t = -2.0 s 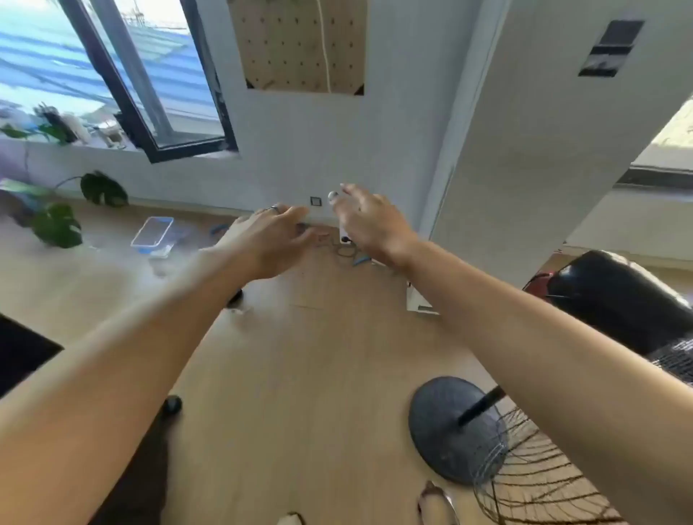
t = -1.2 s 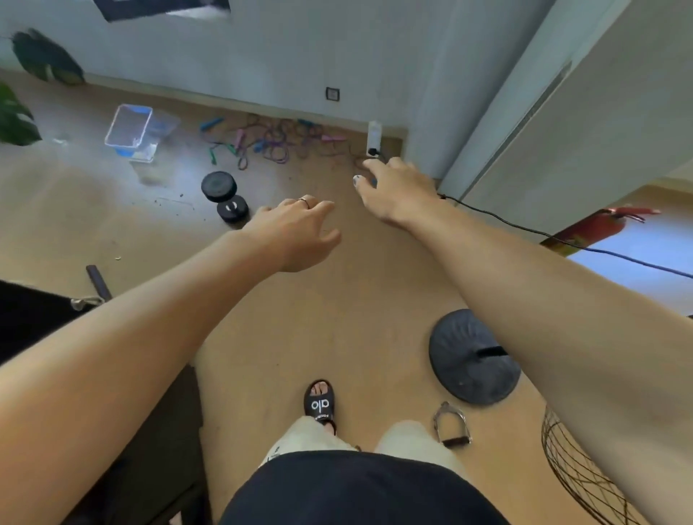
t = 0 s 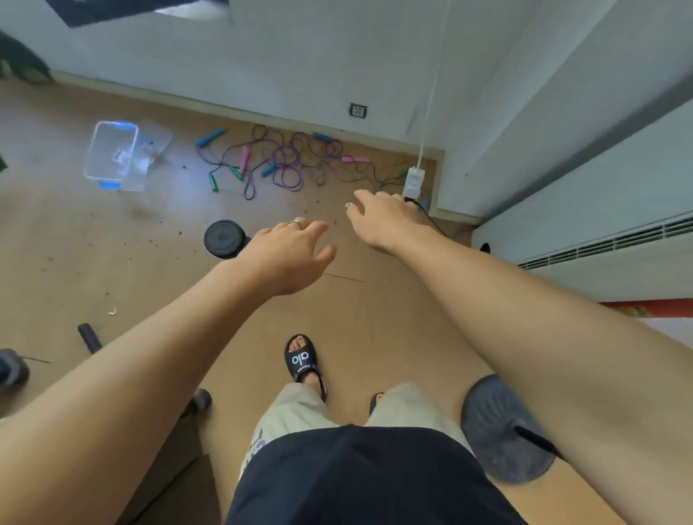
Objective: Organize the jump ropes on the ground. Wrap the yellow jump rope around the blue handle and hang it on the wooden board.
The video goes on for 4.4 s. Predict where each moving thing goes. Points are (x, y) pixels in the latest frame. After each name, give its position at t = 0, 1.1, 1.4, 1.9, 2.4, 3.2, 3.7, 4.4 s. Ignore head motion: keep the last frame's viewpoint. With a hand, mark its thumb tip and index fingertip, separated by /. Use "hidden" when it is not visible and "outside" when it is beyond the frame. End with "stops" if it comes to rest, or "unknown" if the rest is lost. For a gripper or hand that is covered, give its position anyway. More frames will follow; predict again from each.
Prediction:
yellow jump rope with blue handles: (295, 158) (295, 158) (295, 158) (295, 158) (295, 158) (295, 158) (274, 169) (266, 147)
left hand: (334, 242)/(327, 217) (272, 55)/(269, 56) (260, 35)/(260, 39) (271, 8)/(268, 13) (238, 28)/(240, 33) (243, 127)/(247, 127) (258, 146)/(262, 146) (250, 136)/(258, 119)
right hand: (354, 202)/(360, 195) (286, 42)/(297, 52) (274, 26)/(285, 36) (287, 16)/(293, 29) (262, 39)/(271, 50) (261, 135)/(266, 140) (271, 157)/(278, 161) (257, 120)/(257, 125)

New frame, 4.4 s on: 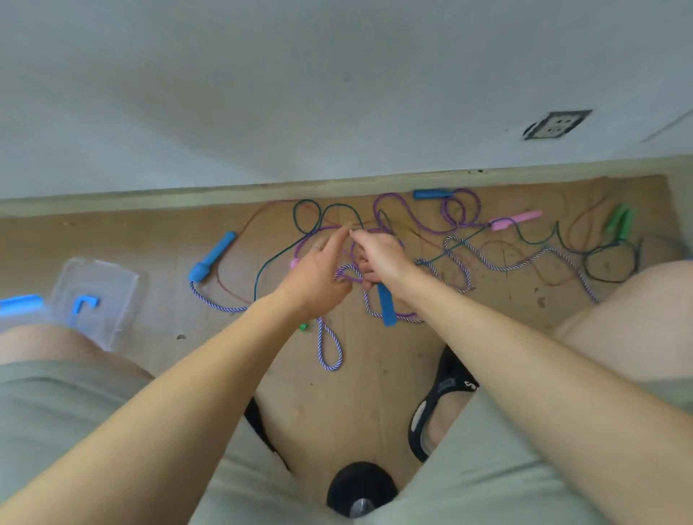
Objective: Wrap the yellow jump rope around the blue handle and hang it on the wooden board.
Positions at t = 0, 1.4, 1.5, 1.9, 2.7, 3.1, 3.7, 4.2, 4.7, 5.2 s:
yellow jump rope with blue handles: (379, 287) (315, 268) (306, 261) (305, 283) (325, 297) (304, 274) (328, 279) (323, 231) (321, 232) (313, 274)
left hand: (345, 283)/(349, 227) (342, 237)/(327, 254) (342, 238)/(318, 254) (322, 240)/(298, 249) (314, 240)/(285, 256) (323, 218)/(295, 234) (299, 194)/(279, 209) (291, 190)/(267, 202) (267, 195)/(240, 203) (275, 178)/(243, 196)
right hand: (350, 231)/(361, 252) (341, 196)/(331, 228) (332, 207)/(343, 239) (349, 202)/(341, 246) (380, 220)/(401, 237) (328, 189)/(323, 231) (385, 201)/(399, 220) (397, 171)/(410, 199) (402, 181)/(422, 209) (368, 194)/(394, 220)

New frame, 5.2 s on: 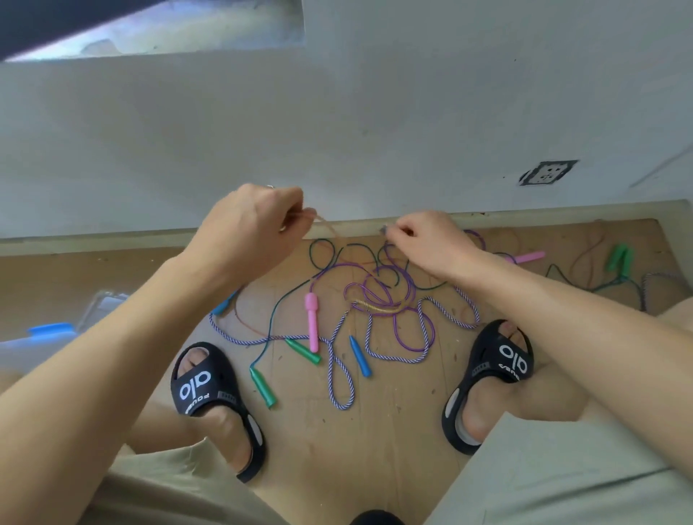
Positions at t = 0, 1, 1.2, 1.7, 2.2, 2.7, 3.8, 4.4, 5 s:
yellow jump rope with blue handles: (357, 265) (356, 258) (348, 251) (328, 234) (351, 231) (340, 216) (336, 216) (349, 202) (345, 204)
left hand: (310, 208)/(283, 222) (248, 259)/(239, 230) (326, 286)/(335, 242) (237, 236)/(235, 239) (318, 225)/(298, 238) (297, 209)/(273, 219) (255, 216)/(250, 233) (329, 192)/(300, 215) (318, 220)/(283, 238)
right hand: (385, 225)/(409, 248) (374, 260)/(394, 261) (353, 274)/(351, 270) (375, 217)/(391, 254) (365, 197)/(384, 246) (366, 199)/(386, 230) (376, 173)/(390, 230) (361, 189)/(385, 240) (363, 175)/(400, 212)

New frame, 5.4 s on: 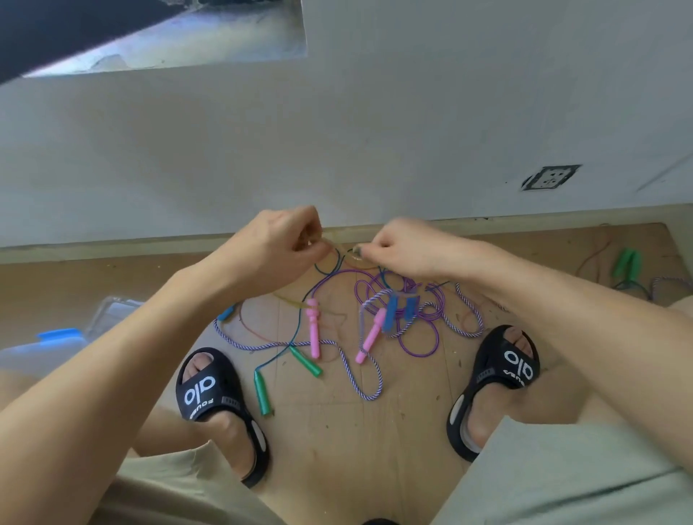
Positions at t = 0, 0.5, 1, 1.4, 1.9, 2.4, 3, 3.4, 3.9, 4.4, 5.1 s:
yellow jump rope with blue handles: (344, 247) (342, 229) (333, 208) (369, 269) (367, 261) (348, 231) (349, 231) (347, 236) (355, 234) (360, 235) (372, 251)
striped jump rope with blue handles: (374, 319) (374, 319) (374, 319) (374, 319) (374, 319) (362, 274) (367, 290) (384, 309) (388, 348) stops
left hand: (326, 237)/(310, 235) (339, 243)/(319, 201) (264, 172)/(268, 189) (335, 262)/(345, 193) (346, 220)/(331, 242) (329, 206)/(321, 231) (327, 201)/(321, 233) (312, 188)/(306, 217) (343, 223)/(326, 236) (291, 185)/(264, 211) (369, 246)/(378, 237)
right hand: (360, 229)/(395, 249) (345, 204)/(375, 229) (358, 253)/(381, 268) (349, 231)/(367, 250) (339, 229)/(348, 268) (352, 248)/(353, 256) (367, 276)/(366, 271) (382, 282)/(381, 287) (339, 265)/(340, 255) (351, 245)/(380, 261) (360, 211)/(352, 218)

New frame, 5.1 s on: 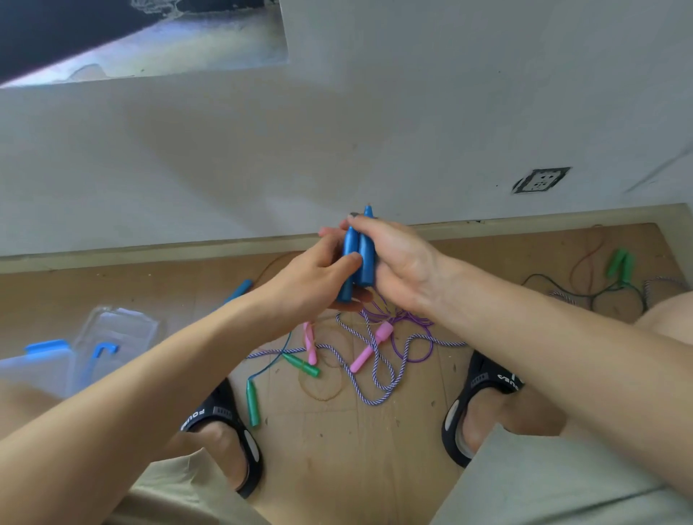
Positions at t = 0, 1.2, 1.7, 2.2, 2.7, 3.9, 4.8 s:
yellow jump rope with blue handles: (358, 260) (342, 257) (348, 259) (320, 198) (319, 224) (340, 292) (343, 263)
left hand: (355, 255)/(365, 246) (362, 271)/(358, 268) (358, 266)/(326, 266) (315, 202)/(308, 236) (323, 221)/(299, 253) (329, 283)/(317, 290) (356, 269)/(329, 257)
right hand: (347, 219)/(338, 226) (334, 212)/(358, 244) (342, 222)/(364, 257) (354, 188)/(352, 203) (340, 251)/(347, 261) (349, 294)/(375, 293) (332, 276)/(347, 273)

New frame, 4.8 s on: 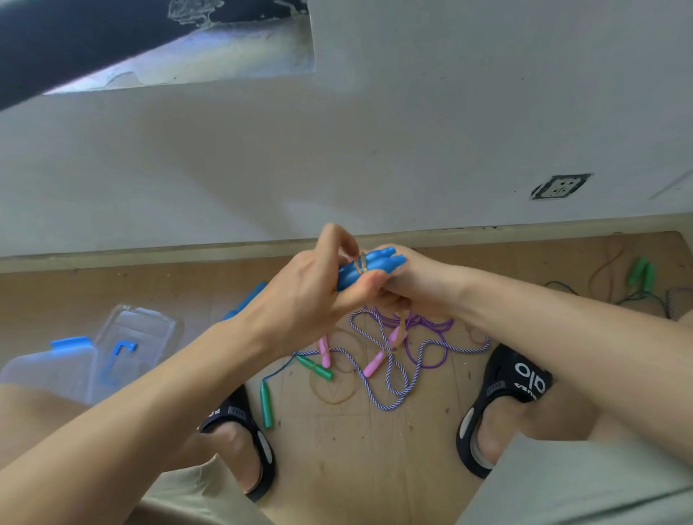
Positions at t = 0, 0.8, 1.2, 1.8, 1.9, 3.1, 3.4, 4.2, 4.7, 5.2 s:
yellow jump rope with blue handles: (366, 266) (341, 236) (335, 241) (383, 291) (380, 296) (334, 254) (359, 279) (351, 281) (347, 285) (381, 320)
left hand: (381, 272)/(353, 260) (347, 230)/(328, 245) (340, 243)/(313, 241) (396, 316)/(364, 270) (393, 315)/(356, 273) (317, 255)/(305, 246) (337, 276)/(334, 258) (344, 293)/(331, 288) (333, 280)/(324, 273) (359, 316)/(347, 311)
right hand: (354, 279)/(369, 276) (352, 281)/(350, 299) (359, 249)/(376, 277) (346, 237)/(363, 274) (339, 243)/(364, 281) (354, 284)/(361, 311) (356, 237)/(378, 261) (354, 238)/(372, 261) (342, 247)/(358, 258) (333, 244)/(382, 254)

